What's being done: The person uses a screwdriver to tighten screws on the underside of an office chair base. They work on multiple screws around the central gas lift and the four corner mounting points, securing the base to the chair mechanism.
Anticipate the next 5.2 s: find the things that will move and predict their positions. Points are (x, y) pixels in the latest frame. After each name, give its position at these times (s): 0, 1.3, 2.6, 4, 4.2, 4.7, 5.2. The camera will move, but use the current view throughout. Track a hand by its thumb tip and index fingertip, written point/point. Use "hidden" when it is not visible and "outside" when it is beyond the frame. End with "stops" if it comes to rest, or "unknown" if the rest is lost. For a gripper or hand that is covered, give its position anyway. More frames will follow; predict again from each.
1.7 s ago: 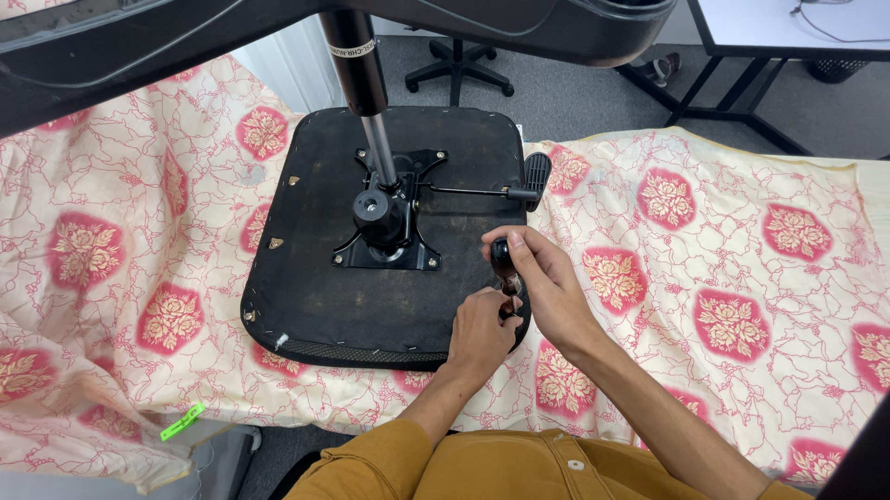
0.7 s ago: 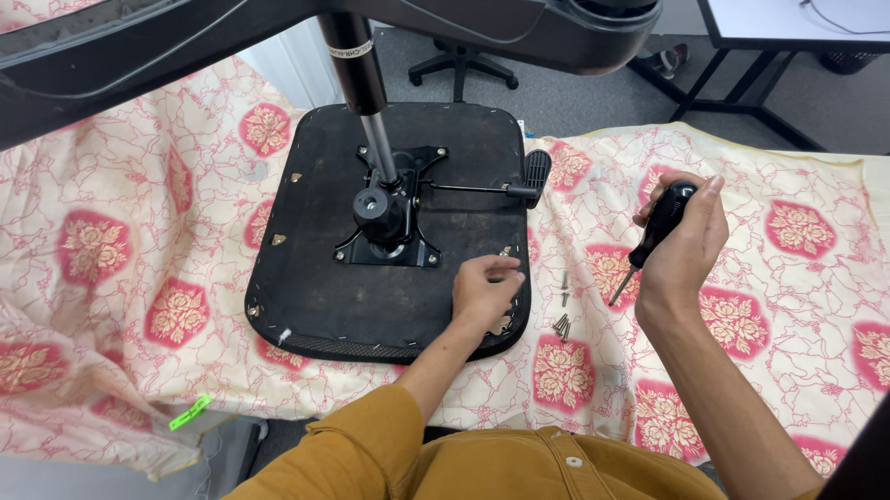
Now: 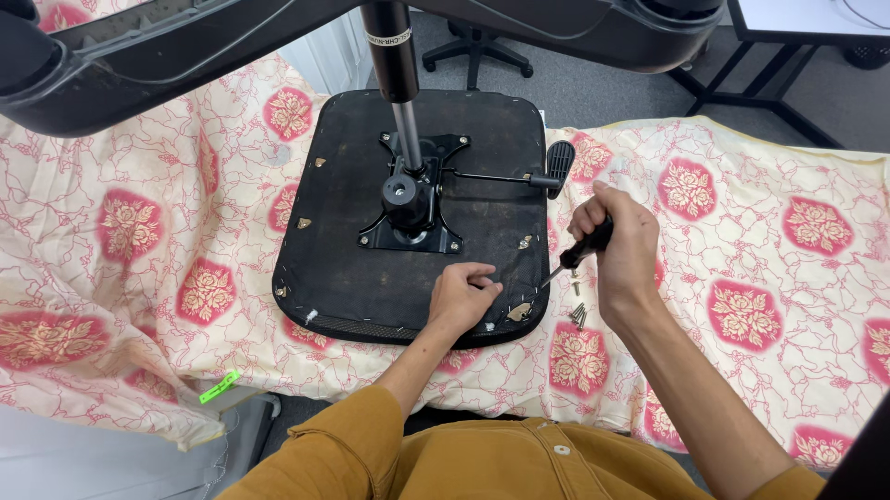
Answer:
black-handled screwdriver: (580, 250) (448, 196) (439, 201) stops
left hand: (497, 287)/(491, 269) (457, 252)/(452, 234) (454, 241)/(445, 242) (453, 240)/(441, 245) (454, 241)/(441, 244) (452, 240)/(445, 241) (454, 236)/(445, 237)
right hand: (603, 185)/(601, 220) (448, 142)/(451, 177) (417, 177)/(453, 201) (409, 167)/(444, 196) (451, 194)/(453, 194) (412, 174)/(436, 181) (446, 189)/(432, 185)

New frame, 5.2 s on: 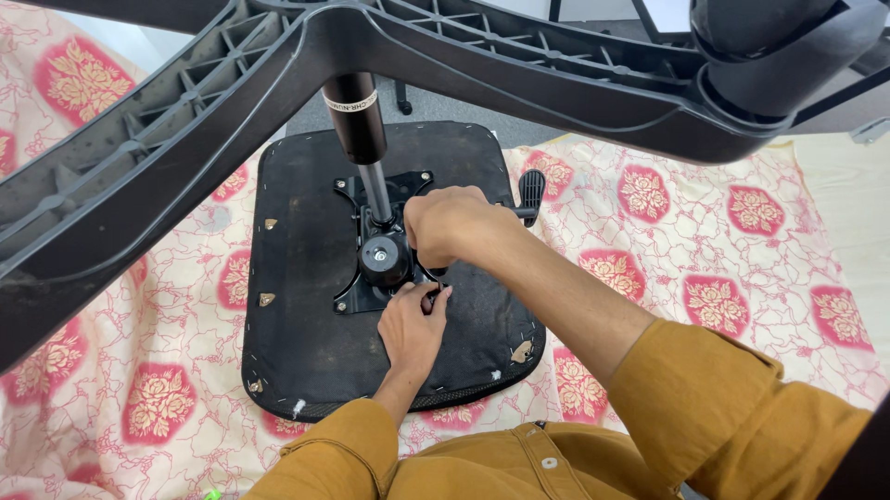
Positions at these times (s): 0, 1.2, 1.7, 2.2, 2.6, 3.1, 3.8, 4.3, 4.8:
right hand: (443, 252)/(423, 247) (386, 239)/(430, 268) (442, 259)/(442, 266) (404, 227)/(428, 225) (409, 247)/(425, 254) (411, 241)/(431, 255) (403, 230)/(447, 250) (451, 240)/(444, 252) (378, 234)/(418, 240)

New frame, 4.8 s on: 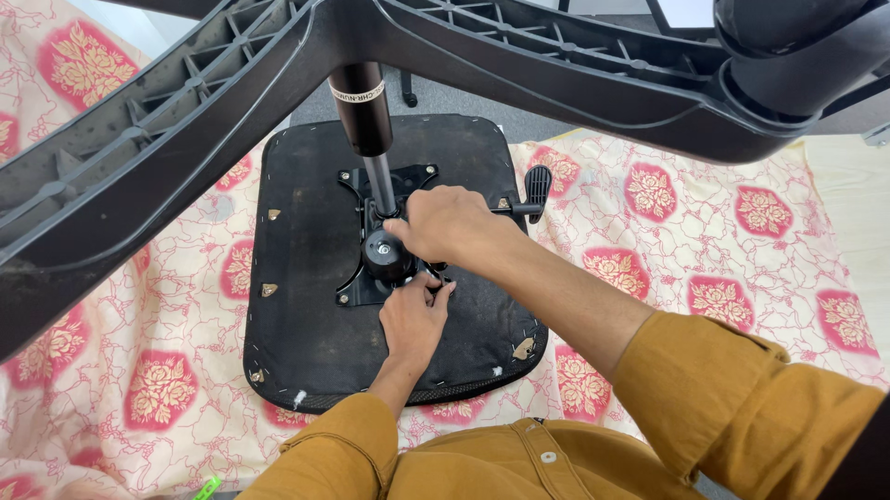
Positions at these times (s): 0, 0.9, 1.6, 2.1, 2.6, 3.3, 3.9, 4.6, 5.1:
black-handled screwdriver: (438, 264) (433, 266) (430, 235) (414, 243) (423, 250) (426, 248) (444, 243) (436, 242) (429, 240)
left hand: (451, 286)/(437, 293) (449, 282)/(439, 282) (443, 270)/(443, 270) (447, 285)/(444, 288) (443, 293)/(440, 296) (443, 293)/(440, 293) (442, 292)/(441, 273) stops
right hand: (385, 226)/(425, 233) (435, 243)/(417, 222) (406, 201)/(421, 196) (423, 210)/(405, 209) (433, 204)/(414, 238) (439, 213)/(411, 226) (432, 212)/(427, 216) (448, 199)/(433, 220) (433, 192)/(423, 228)

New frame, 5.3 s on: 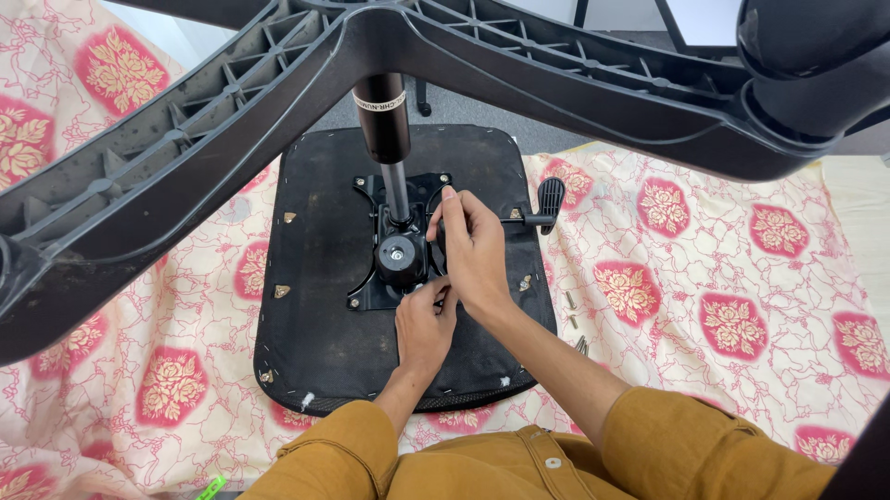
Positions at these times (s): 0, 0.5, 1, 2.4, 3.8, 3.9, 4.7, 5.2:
black-handled screwdriver: (444, 243) (432, 245) (446, 249) (446, 260) (449, 264) (450, 262) (457, 270) (462, 276)
left hand: (455, 288)/(453, 277) (450, 294)/(447, 293) (454, 298)/(450, 293) (452, 278)/(457, 263) (457, 273)/(461, 275) (459, 275)/(462, 273) (465, 278)/(471, 280) (464, 280)/(468, 283)
right hand: (448, 191)/(435, 228) (440, 196)/(417, 224) (440, 208)/(429, 211) (451, 245)/(457, 258) (407, 235)/(458, 259) (436, 234)/(467, 260) (462, 258)/(461, 261) (464, 262)/(455, 261)

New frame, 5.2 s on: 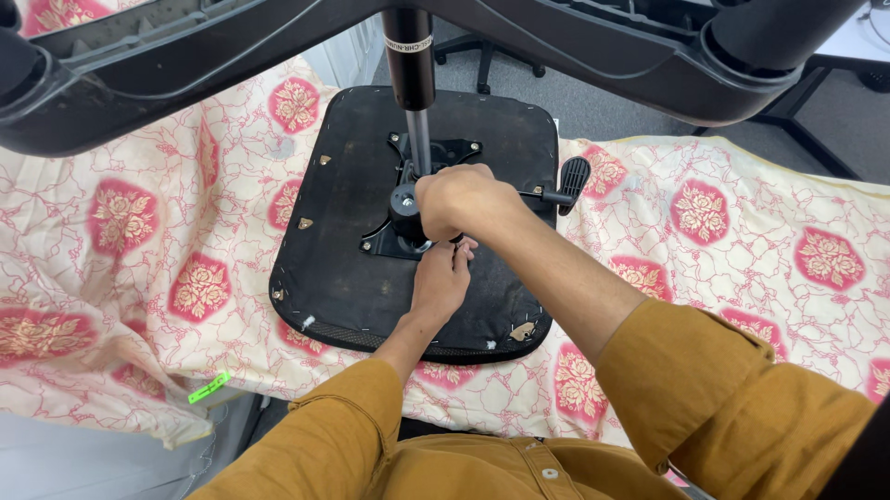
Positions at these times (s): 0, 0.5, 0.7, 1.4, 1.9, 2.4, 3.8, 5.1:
black-handled screwdriver: (456, 236) (455, 228) (456, 222) (449, 216) stops
right hand: (459, 222)/(453, 223) (447, 223)/(446, 216) (442, 217)/(462, 206) (454, 197)/(432, 164) (448, 181)/(464, 194) (463, 195)/(446, 197) (451, 197)/(434, 204) (453, 197)/(444, 197)

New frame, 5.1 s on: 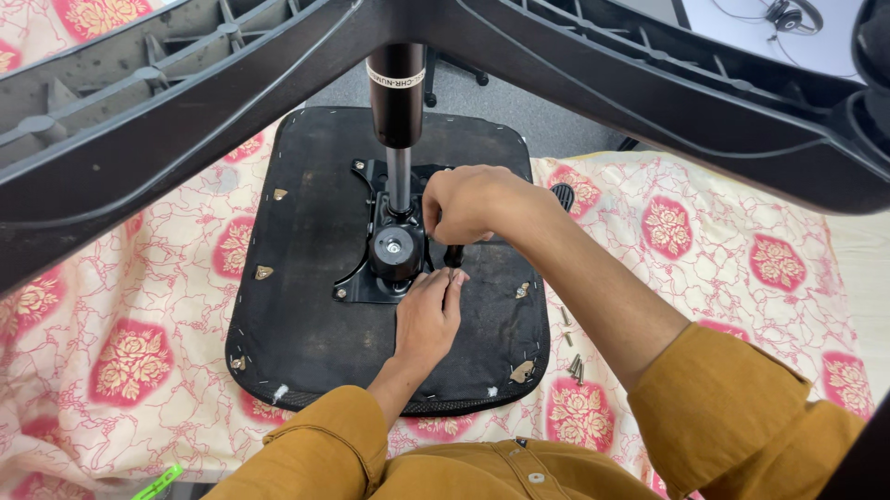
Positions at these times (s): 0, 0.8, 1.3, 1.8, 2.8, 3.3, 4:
right hand: (454, 234)/(441, 232) (446, 249)/(455, 229) (472, 264)/(450, 248) (434, 230)/(456, 238) (458, 244)/(442, 231) (442, 223)/(450, 216) (449, 214)/(466, 229)

